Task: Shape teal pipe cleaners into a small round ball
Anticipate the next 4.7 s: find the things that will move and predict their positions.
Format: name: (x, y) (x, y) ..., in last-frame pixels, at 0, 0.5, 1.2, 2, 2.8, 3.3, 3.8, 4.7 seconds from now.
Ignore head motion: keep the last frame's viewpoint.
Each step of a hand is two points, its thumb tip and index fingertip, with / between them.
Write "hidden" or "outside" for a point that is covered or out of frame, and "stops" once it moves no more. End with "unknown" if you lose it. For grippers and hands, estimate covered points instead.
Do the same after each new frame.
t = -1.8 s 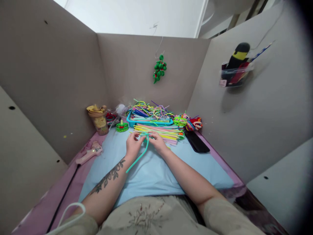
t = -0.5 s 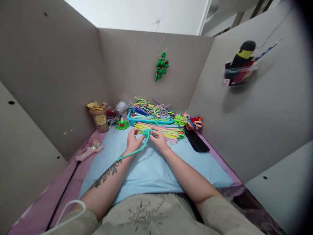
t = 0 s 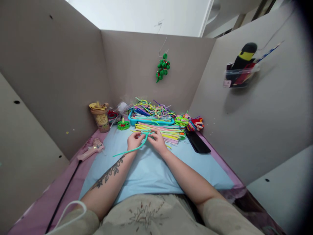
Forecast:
left hand: (144, 135)/(142, 134) (147, 136)/(146, 134) (146, 136)/(144, 133) (146, 136)/(143, 134) (143, 135)/(140, 137) (139, 132)/(137, 128) (145, 138)/(146, 139) (144, 136)/(144, 135)
right hand: (148, 138)/(147, 137) (149, 137)/(148, 139) (150, 136)/(149, 137) (150, 136)/(150, 138) (152, 133)/(154, 135) (152, 135)/(153, 139) (151, 136)/(153, 139) (153, 135)/(154, 133)

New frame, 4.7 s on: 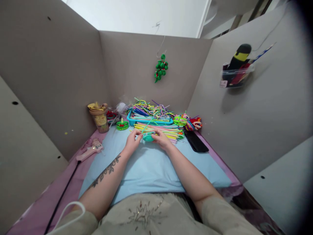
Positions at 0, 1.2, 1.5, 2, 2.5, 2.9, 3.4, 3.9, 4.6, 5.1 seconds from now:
left hand: (142, 135)/(142, 135) (146, 140)/(146, 141) (144, 137)/(143, 139) (141, 133)/(140, 133) (134, 129)/(133, 126) (133, 131)/(132, 127) (142, 139)/(142, 137) (143, 140)/(143, 138) (144, 137)/(140, 136) (144, 136)/(142, 135)
right hand: (151, 135)/(152, 133) (148, 137)/(148, 138) (151, 134)/(152, 136) (149, 138)/(150, 139) (150, 138)/(150, 139) (155, 133)/(156, 135) (157, 131)/(158, 134) (153, 135)/(154, 136) (150, 137)/(150, 138) (148, 138)/(148, 135)

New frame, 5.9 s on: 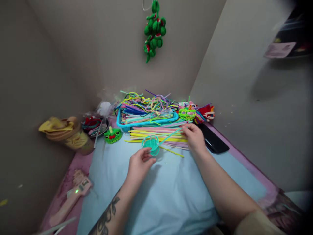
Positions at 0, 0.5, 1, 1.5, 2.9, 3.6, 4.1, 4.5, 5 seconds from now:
teal pipe cleaner ball: (151, 145) (158, 139) (159, 143) (157, 147) (156, 167) (159, 167) (159, 169) (162, 173) (163, 173)
left hand: (156, 159)/(152, 150) (159, 148)/(154, 140) (159, 148)/(155, 140) (154, 150)/(152, 146) (152, 165)/(150, 160) (156, 169)/(152, 158) (152, 168)/(151, 166) (182, 191)/(185, 183) (174, 207)/(175, 197)
right hand: (182, 127)/(183, 127) (167, 141)/(164, 131) (164, 147)/(163, 145) (161, 154)/(160, 155) (160, 167)/(156, 161) (162, 166)/(160, 160) (160, 166)/(159, 159) (161, 170)/(159, 164) (162, 162)/(157, 159)

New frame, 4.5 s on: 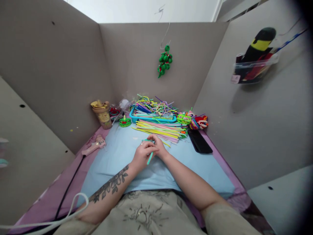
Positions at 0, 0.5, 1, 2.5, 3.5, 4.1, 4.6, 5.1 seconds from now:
teal pipe cleaner ball: (148, 143) (148, 141) (150, 142) (147, 142) (149, 141) (141, 138) (149, 137) (148, 139)
left hand: (156, 152)/(159, 149) (146, 148)/(148, 146) (119, 133)/(113, 130) (145, 144)/(144, 147) (146, 142)/(144, 143) (136, 138)/(139, 134) (148, 139)/(149, 133) (147, 139)/(148, 139)
right hand: (148, 144)/(149, 140) (151, 141)/(149, 138) (150, 140)/(149, 137) (148, 144)/(148, 146) (151, 138)/(151, 139) (154, 135)/(151, 133) (153, 137)/(151, 137) (151, 139)/(150, 139)

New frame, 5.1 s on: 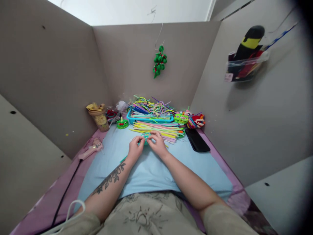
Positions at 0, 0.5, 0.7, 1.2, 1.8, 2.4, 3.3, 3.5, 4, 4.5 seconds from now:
left hand: (144, 140)/(145, 140) (145, 141)/(147, 140) (144, 142)/(147, 139) (146, 142)/(147, 140) (145, 141)/(146, 140) (145, 141)/(146, 141) (142, 144)/(143, 142) stops
right hand: (148, 140)/(148, 140) (149, 141)/(147, 141) (148, 142)/(146, 143) (148, 141)/(146, 142) (148, 141)/(146, 142) (147, 142)/(145, 143) (146, 144)/(145, 143) (146, 143)/(145, 143) (144, 149)/(144, 137) (144, 149)/(145, 138)

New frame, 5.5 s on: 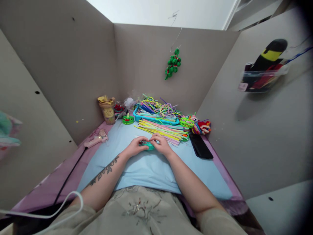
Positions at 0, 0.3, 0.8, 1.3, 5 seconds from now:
teal pipe cleaner ball: (149, 146) (149, 146) (148, 139) (146, 140) (142, 133)
left hand: (148, 148)/(149, 142) (149, 148)/(149, 143) (146, 144)/(146, 138) (147, 143)/(145, 137) (142, 131)/(142, 132)
right hand: (151, 141)/(149, 142) (151, 141)/(151, 144) (151, 142)/(151, 133) (147, 145)/(149, 139) (153, 129)/(153, 125)

